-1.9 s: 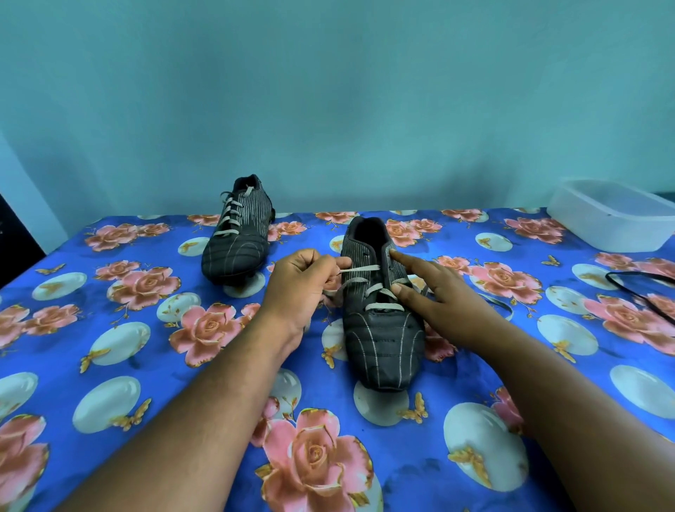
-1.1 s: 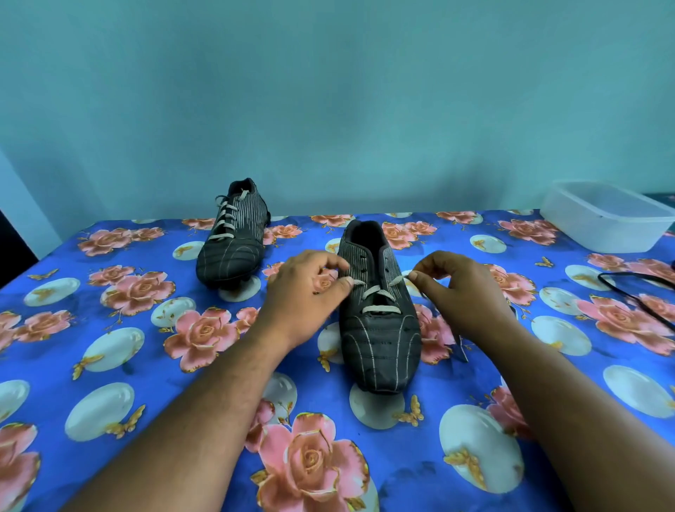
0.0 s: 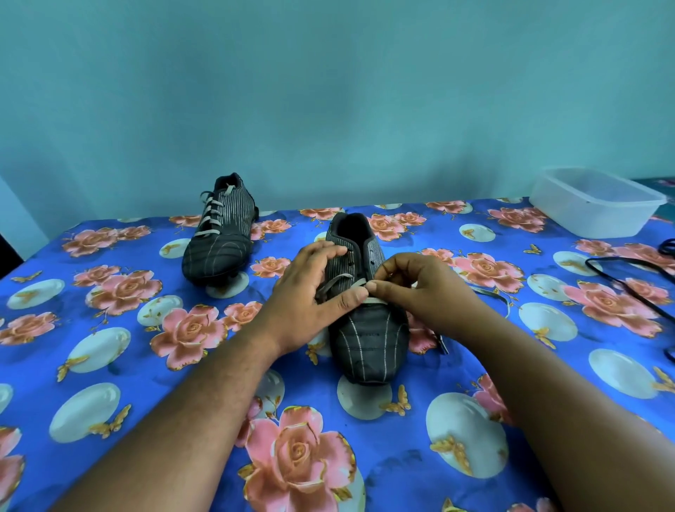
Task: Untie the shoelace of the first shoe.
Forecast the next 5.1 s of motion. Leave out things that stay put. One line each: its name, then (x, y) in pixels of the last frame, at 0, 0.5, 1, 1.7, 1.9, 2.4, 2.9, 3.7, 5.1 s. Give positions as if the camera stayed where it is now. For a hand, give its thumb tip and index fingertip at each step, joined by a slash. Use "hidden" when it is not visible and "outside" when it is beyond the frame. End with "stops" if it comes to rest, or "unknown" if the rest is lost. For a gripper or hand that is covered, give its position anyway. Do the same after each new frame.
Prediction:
grey-white shoelace: (362, 286) (363, 284) (370, 280) (381, 276) (371, 278) (393, 274) (388, 277) (399, 282) (369, 290)
left hand: (362, 292)/(346, 251) (363, 296)/(344, 244) (367, 295)/(342, 244) (367, 294)/(342, 243) (367, 295)/(342, 243) (366, 295)/(344, 243) (369, 294)/(344, 244) (368, 296)/(344, 243) (366, 279)/(355, 275)
right hand: (366, 286)/(378, 290) (368, 275)/(375, 291) (392, 258)/(388, 269) (411, 244)/(413, 260) (380, 265)/(380, 258) (436, 229)/(436, 237) (408, 238)/(412, 245) (446, 218)/(446, 228) (372, 274)/(376, 241)

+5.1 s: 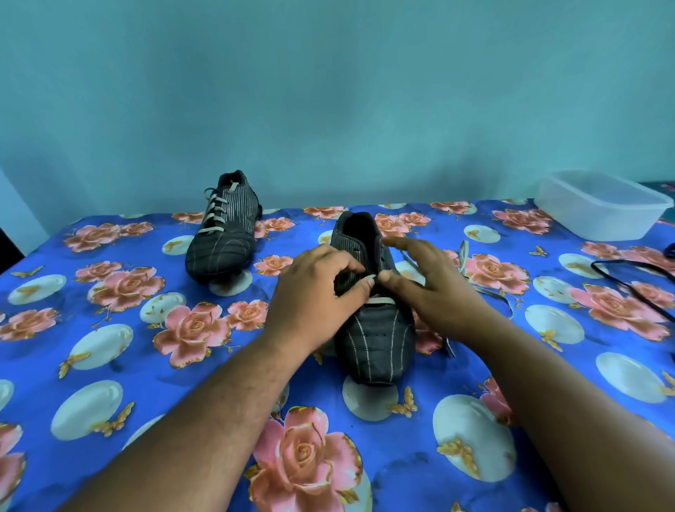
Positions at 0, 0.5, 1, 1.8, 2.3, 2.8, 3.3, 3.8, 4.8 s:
grey-white shoelace: (374, 290) (377, 284) (367, 281) (362, 279) (362, 273) (364, 274) (366, 283) (352, 275) (367, 284)
left hand: (372, 279)/(360, 275) (347, 278)/(331, 292) (357, 276)/(346, 285) (321, 269)/(308, 283) (358, 260)/(351, 267) (355, 258)/(345, 274) (363, 269)/(354, 262) (299, 259)/(297, 266) (360, 267)/(350, 266)

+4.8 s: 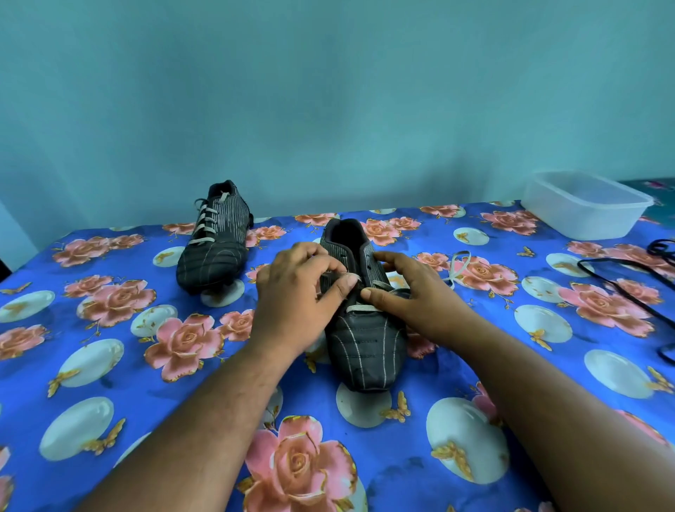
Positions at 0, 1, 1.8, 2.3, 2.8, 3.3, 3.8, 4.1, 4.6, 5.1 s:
grey-white shoelace: (358, 290) (344, 281) (331, 296) (359, 301) (353, 302) (347, 299) (363, 292) (355, 300) (360, 300) (375, 287)
left hand: (351, 274)/(341, 273) (313, 271)/(309, 274) (281, 259)/(277, 266) (356, 302)/(334, 243) (358, 315)/(329, 243) (362, 316)/(327, 243) stops
right hand: (366, 291)/(373, 255) (366, 292)/(372, 256) (365, 291)/(370, 258) (368, 291)/(368, 287) (362, 290)/(355, 291) (356, 298)/(347, 291) (373, 286)/(369, 292) (355, 291)/(361, 298) (355, 285)/(380, 295) (392, 245)/(398, 266)

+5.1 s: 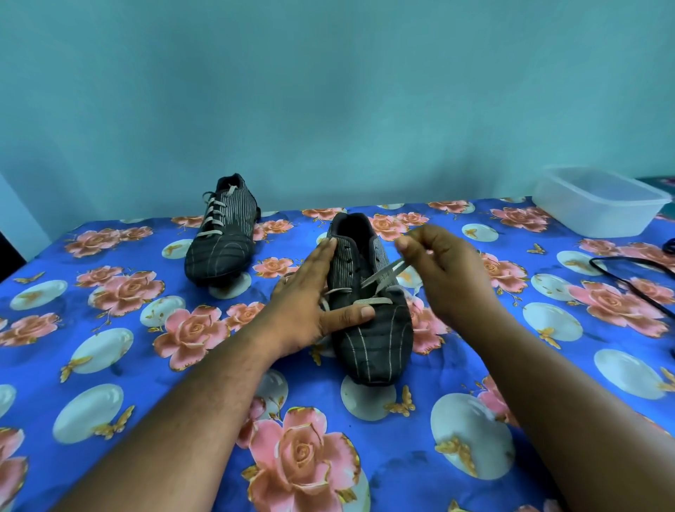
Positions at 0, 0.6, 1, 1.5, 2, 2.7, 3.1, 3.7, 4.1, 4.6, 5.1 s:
grey-white shoelace: (382, 281) (376, 297) (381, 284) (396, 277) (391, 282) (407, 275) (374, 286) (383, 278) (391, 285) (387, 279) (380, 288)
left hand: (371, 310)/(334, 238) (371, 310)/(334, 238) (371, 310)/(334, 238) (372, 311)/(333, 238) (371, 310)/(334, 238) (372, 310)/(334, 238) (372, 309)/(333, 238) (374, 310)/(335, 238) (372, 310)/(338, 236) (371, 291)/(367, 287) (368, 286)/(375, 300)
right hand: (399, 240)/(405, 260) (370, 282)/(382, 286) (405, 246)/(410, 240) (440, 232)/(442, 246) (409, 243)/(413, 251) (456, 235)/(446, 245) (379, 283)/(373, 274) (403, 252)/(405, 261) (417, 248)/(422, 240) (396, 262)/(399, 263) (381, 300)/(382, 274)

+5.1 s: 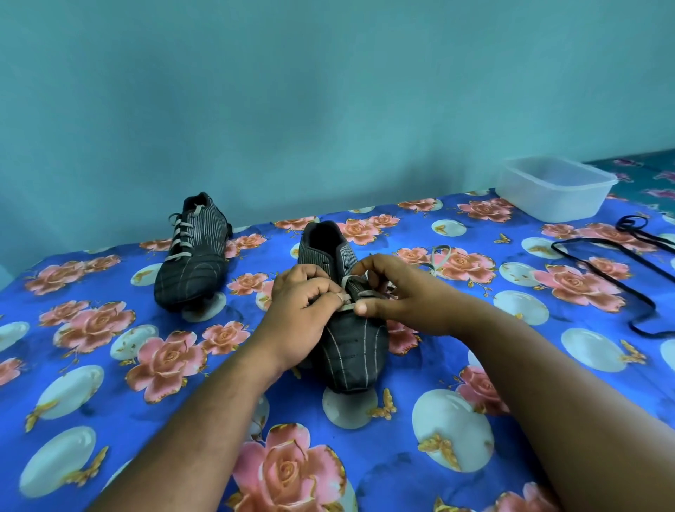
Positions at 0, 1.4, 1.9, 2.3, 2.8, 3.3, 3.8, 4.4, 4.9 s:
grey-white shoelace: (352, 295) (330, 293) (343, 295) (325, 296) (331, 296) (341, 298) (341, 297) (332, 298) (318, 296)
left hand: (340, 293)/(349, 306) (285, 269)/(289, 289) (335, 290)/(330, 293) (267, 273)/(267, 281) (308, 279)/(303, 287) (328, 287)/(322, 291) (329, 280)/(322, 275) (315, 269)/(309, 267) (266, 273)/(260, 283)

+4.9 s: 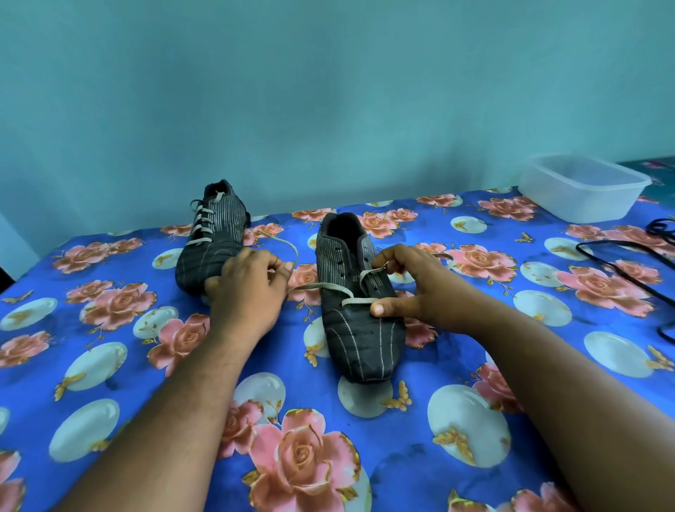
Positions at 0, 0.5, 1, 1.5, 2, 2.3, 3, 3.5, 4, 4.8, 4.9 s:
grey-white shoelace: (335, 287) (350, 298) (392, 273) (354, 295) (399, 285) (347, 291) (351, 293) (371, 284) (405, 289) (421, 286) (409, 292)
left hand: (285, 262)/(278, 271) (364, 321)/(341, 242) (370, 331)/(337, 244) (369, 329)/(337, 244) (370, 327)/(337, 242) (372, 330)/(338, 243) (371, 331)/(339, 243) (371, 329)/(338, 243) (370, 328)/(338, 243) (374, 328)/(368, 267) (372, 327)/(367, 266)
right hand: (374, 309)/(374, 267) (357, 301)/(360, 291) (429, 210)/(422, 226) (355, 297)/(356, 287) (418, 234)/(432, 221) (350, 300)/(352, 291) (351, 296)/(353, 289) (378, 253)/(376, 237) (406, 232)/(412, 223) (451, 215)/(459, 217) (408, 252)/(418, 228)

